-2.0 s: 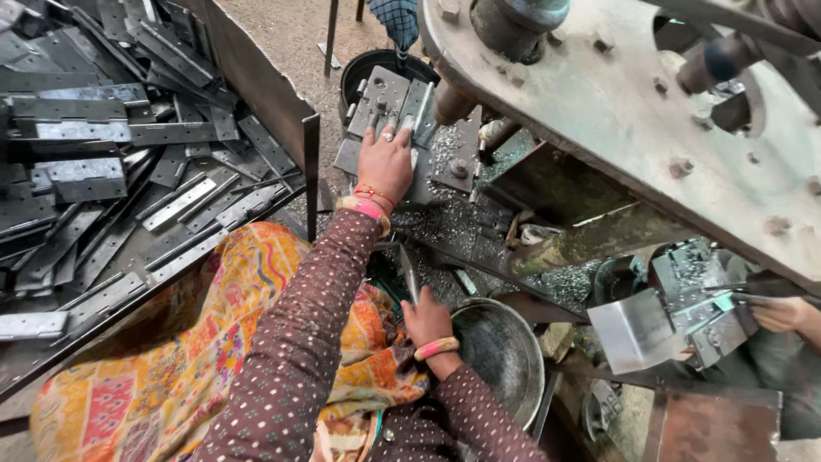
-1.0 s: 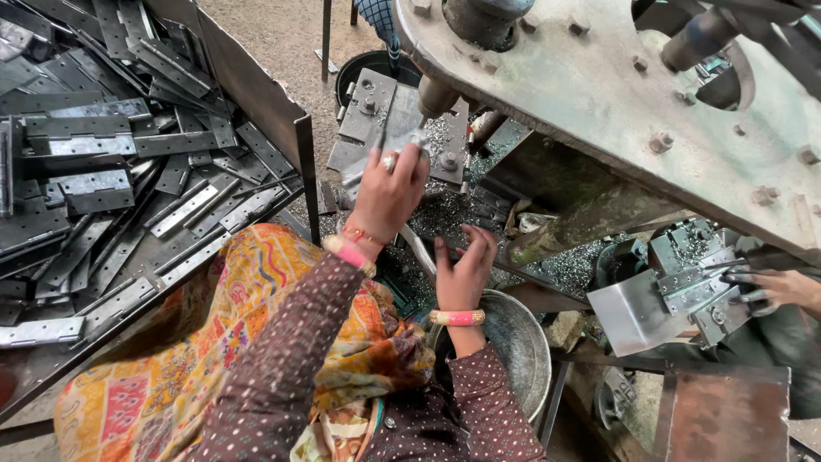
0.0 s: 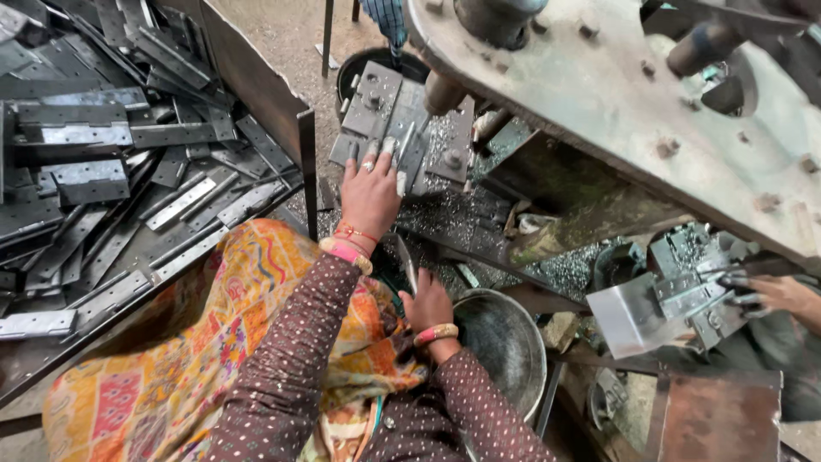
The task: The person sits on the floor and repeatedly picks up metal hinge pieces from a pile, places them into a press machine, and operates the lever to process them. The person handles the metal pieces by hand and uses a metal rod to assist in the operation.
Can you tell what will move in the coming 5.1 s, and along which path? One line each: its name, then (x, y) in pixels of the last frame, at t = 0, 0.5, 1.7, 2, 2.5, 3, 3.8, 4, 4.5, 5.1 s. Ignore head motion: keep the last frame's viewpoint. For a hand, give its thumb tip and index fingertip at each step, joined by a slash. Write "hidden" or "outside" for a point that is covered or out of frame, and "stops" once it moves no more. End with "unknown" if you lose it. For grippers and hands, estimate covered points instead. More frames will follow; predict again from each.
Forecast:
metal press lever: (408, 263) (402, 268) (405, 261) (405, 243) (403, 266) (413, 256) (413, 256) (413, 256) (413, 256) (407, 247)
steel hinge: (403, 151) (402, 130) (402, 105) (396, 102) (406, 108) stops
steel hinge: outside outside outside outside outside outside outside outside (184, 137) (377, 158)
left hand: (391, 184)/(390, 174) (392, 172)/(388, 160) (393, 145)/(387, 139) (387, 149)/(382, 147) (384, 179)/(383, 180) (18, 231)/outside (6, 260)/outside outside (182, 179)/(171, 164) (371, 179)/(347, 162)
right hand: (398, 293)/(421, 270) (394, 295)/(416, 288) (399, 285)/(421, 275) (399, 280)/(426, 265) (396, 299)/(418, 284) (416, 267)/(429, 248) stops

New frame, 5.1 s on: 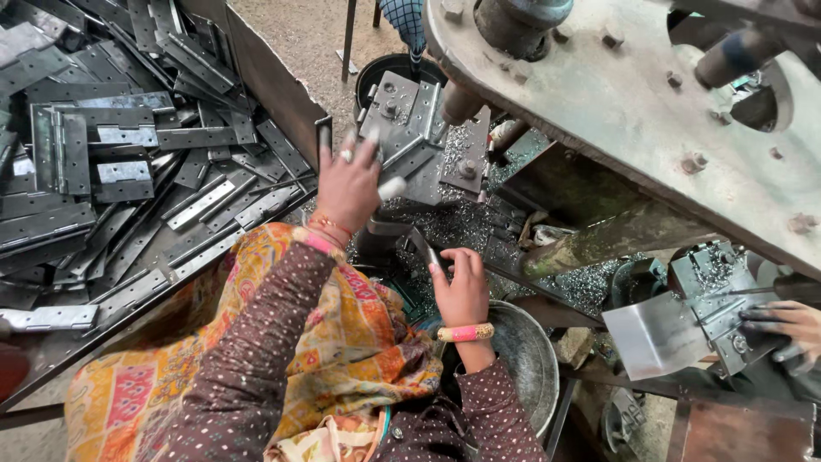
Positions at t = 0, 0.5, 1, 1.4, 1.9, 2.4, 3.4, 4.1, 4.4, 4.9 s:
metal press lever: (425, 250) (427, 252) (423, 270) (424, 261) (426, 248) (427, 248) (433, 264) stops
steel hinge: (404, 160) (420, 161) (427, 156) (427, 138) (428, 129) (425, 116) (417, 159) (417, 199) (423, 186) (397, 162)
left hand: (396, 181)/(373, 164) (409, 197)/(407, 184) (411, 196)/(410, 185) (416, 175)/(413, 168) (417, 170)/(416, 163) (414, 162)/(413, 157) (419, 232)/(400, 200) (405, 218)/(405, 205) (406, 192)/(408, 189) (398, 173)/(367, 150)
right hand: (434, 267)/(446, 256) (427, 269)/(443, 253) (415, 295)/(437, 280) (415, 297)/(441, 287) (417, 281)/(448, 272) (417, 285)/(447, 275) (453, 249)/(470, 239) (454, 244)/(471, 235) (455, 246)/(471, 238) (451, 251)/(467, 243)

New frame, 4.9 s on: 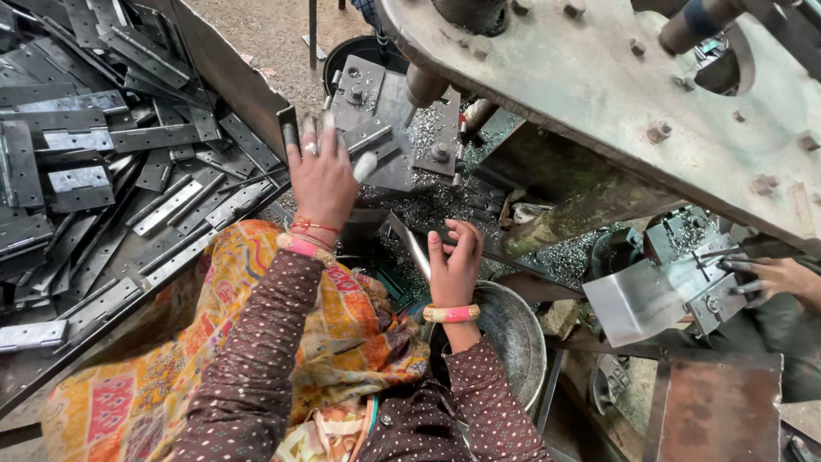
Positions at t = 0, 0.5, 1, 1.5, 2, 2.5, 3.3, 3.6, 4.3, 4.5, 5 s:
metal press lever: (410, 245) (401, 238) (407, 240) (403, 239) (403, 247) (403, 262) (396, 248) (396, 248) (394, 238) (396, 245) (398, 247)
steel hinge: (367, 144) (389, 142) (393, 136) (392, 119) (399, 102) (393, 94) stops
steel hinge: (15, 163) (15, 163) (15, 163) (15, 163) (15, 163) (15, 163) outside (58, 165) (347, 163) (364, 153) (364, 148)
left hand: (369, 156)/(333, 134) (382, 184)/(380, 167) (382, 174)/(380, 166) (379, 170)/(376, 156) (387, 158)/(387, 151) (391, 148)/(384, 146) outside (82, 172)/(41, 144) (373, 201)/(359, 179) (373, 185)/(370, 166) (372, 185)/(371, 173)
right hand: (432, 234)/(447, 223) (401, 251)/(430, 233) (399, 281)/(428, 263) (396, 276)/(423, 263) (395, 278)/(421, 263) (402, 293)/(420, 289) (392, 264)/(406, 245) (395, 259)/(408, 241) (397, 256)/(411, 238) (400, 262)/(416, 246) (389, 283)/(417, 265)

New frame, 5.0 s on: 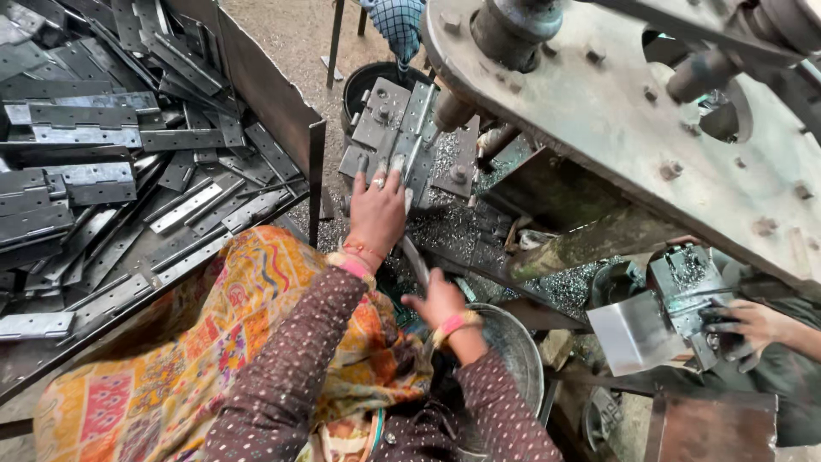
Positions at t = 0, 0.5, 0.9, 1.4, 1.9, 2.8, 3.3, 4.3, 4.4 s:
steel hinge: (410, 162) (412, 142) (417, 137) (418, 132) (421, 120) (414, 190) (382, 154) (423, 163) (423, 168)
left hand: (400, 199)/(400, 188) (401, 187)/(399, 175) (405, 182)/(404, 170) (405, 175)/(405, 169) (406, 154)/(405, 151) (399, 215)/(398, 204) (398, 179)/(388, 158) (409, 194)/(409, 181) (408, 194)/(408, 182)
right hand: (407, 295)/(435, 280) (401, 302)/(427, 290) (406, 294)/(426, 290) (401, 300)/(421, 297) (403, 301)/(426, 293) (442, 242)/(471, 229) (444, 248)/(472, 235) (411, 298)/(441, 281) (413, 291)/(443, 276)

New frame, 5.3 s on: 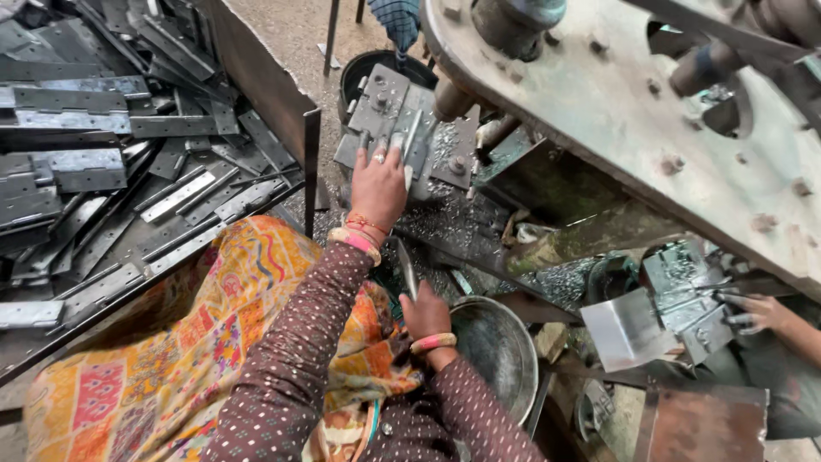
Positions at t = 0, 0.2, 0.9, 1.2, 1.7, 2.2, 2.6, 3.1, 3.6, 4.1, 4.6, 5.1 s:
metal press lever: (407, 268) (412, 246) (418, 235) (409, 252) (409, 255) (409, 255) (409, 255) (409, 255) (414, 245) (409, 240) (405, 265) (406, 266)
steel hinge: (410, 139) (411, 123) (420, 103) (410, 85) (411, 110) (411, 110) (411, 110) (411, 110) (411, 110) (411, 110) (411, 110) hidden
steel hinge: hidden hidden hidden hidden outside outside outside outside (379, 152) (400, 153) (404, 150) (406, 135)
left hand: (399, 170)/(398, 164) (400, 169)/(399, 160) (405, 146)/(404, 140) (399, 141)/(397, 136) (150, 253)/(149, 241) outside outside outside (378, 203)/(375, 181) (393, 191)/(392, 178) (388, 188)/(387, 183) (393, 173)/(390, 166)
right hand: (397, 291)/(417, 286) (400, 278)/(429, 267) (408, 271)/(438, 261) (403, 286)/(423, 282) (418, 255)/(432, 237) (423, 261)/(434, 247) (423, 262)/(432, 249) (417, 263)/(427, 251) (423, 247)/(431, 239) (421, 248)/(431, 242) (394, 298)/(421, 278) (396, 288)/(417, 285)

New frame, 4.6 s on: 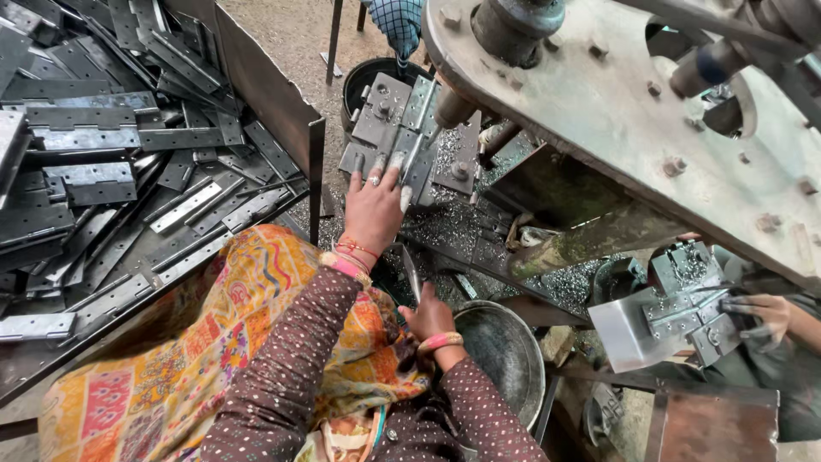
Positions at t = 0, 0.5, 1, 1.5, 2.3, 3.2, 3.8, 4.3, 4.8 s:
metal press lever: (410, 272) (411, 273) (409, 270) (411, 269) (426, 254) (426, 254) (417, 253) (412, 253) (413, 265)
steel hinge: (412, 159) (413, 144) (415, 123) (420, 112) (411, 184) (411, 153) (418, 149) (416, 137) (420, 138)
left hand: (397, 196)/(395, 191) (401, 181)/(397, 175) (411, 169)/(407, 167) (409, 151)/(407, 147) (403, 208)/(401, 196) (405, 188)/(403, 171) (407, 183)/(403, 171) stops
right hand: (400, 305)/(427, 284) (402, 295)/(422, 291) (401, 297)/(422, 292) (403, 298)/(426, 290) (446, 240)/(467, 228) (441, 243)/(463, 231) (407, 291)/(438, 274) (404, 294)/(432, 277) (402, 298)/(426, 290)

